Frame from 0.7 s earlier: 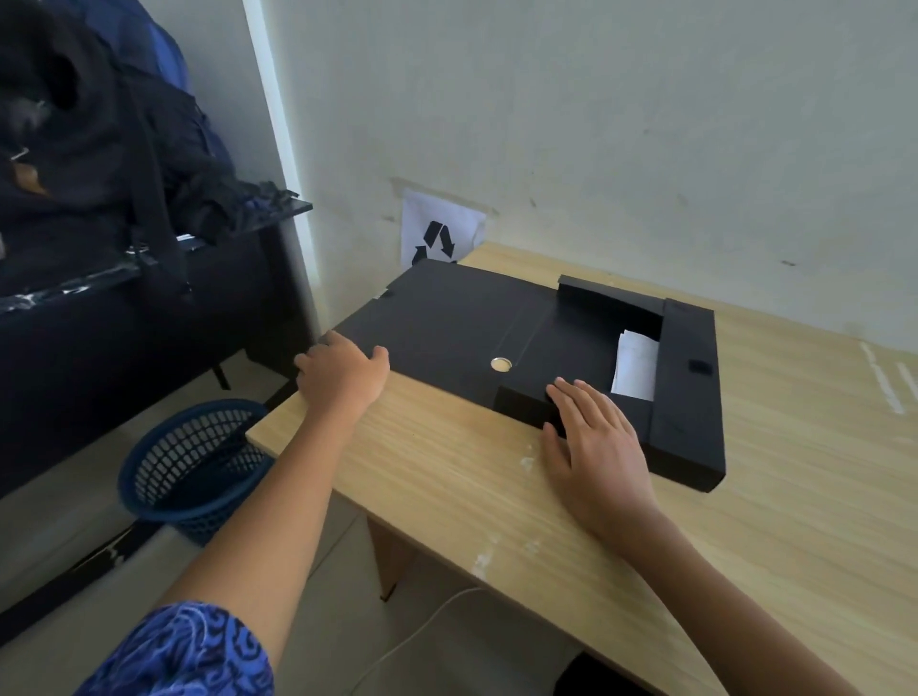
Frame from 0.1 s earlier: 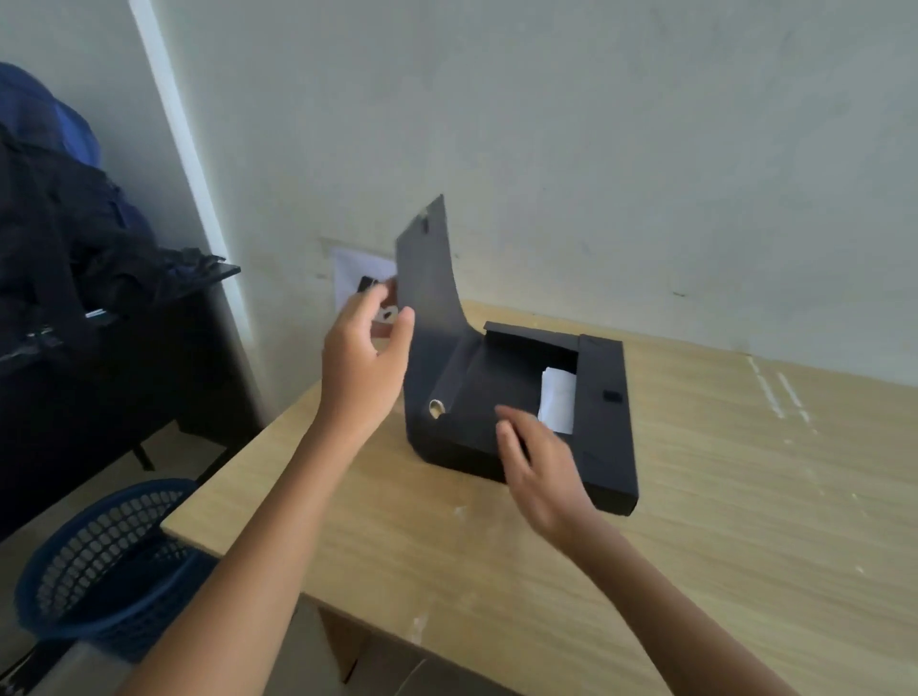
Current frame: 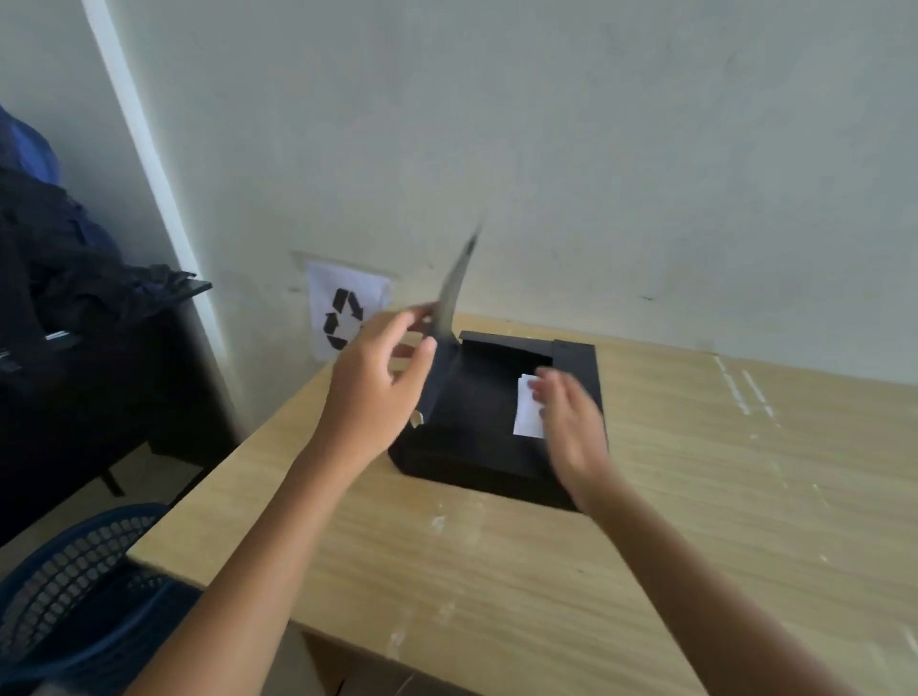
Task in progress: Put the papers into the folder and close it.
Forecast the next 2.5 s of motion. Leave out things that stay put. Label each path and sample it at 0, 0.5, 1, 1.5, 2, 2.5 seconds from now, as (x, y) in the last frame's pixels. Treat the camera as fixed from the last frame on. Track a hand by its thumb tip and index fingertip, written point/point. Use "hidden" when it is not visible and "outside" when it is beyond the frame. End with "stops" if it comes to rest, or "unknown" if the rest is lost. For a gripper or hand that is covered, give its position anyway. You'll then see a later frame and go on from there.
black box folder: (495, 409) (521, 415) (526, 427) (622, 435) (733, 409) (731, 396)
left hand: (427, 338)/(431, 308) (544, 470)/(570, 448) (487, 489)/(468, 409) (585, 499)/(536, 420) (695, 464)/(652, 404) (695, 449)/(648, 393)
right hand: (547, 374)/(529, 372) (590, 402)/(600, 397) (586, 421)/(598, 417) (644, 529)/(659, 457) (774, 513)/(798, 468) (762, 465)/(780, 420)

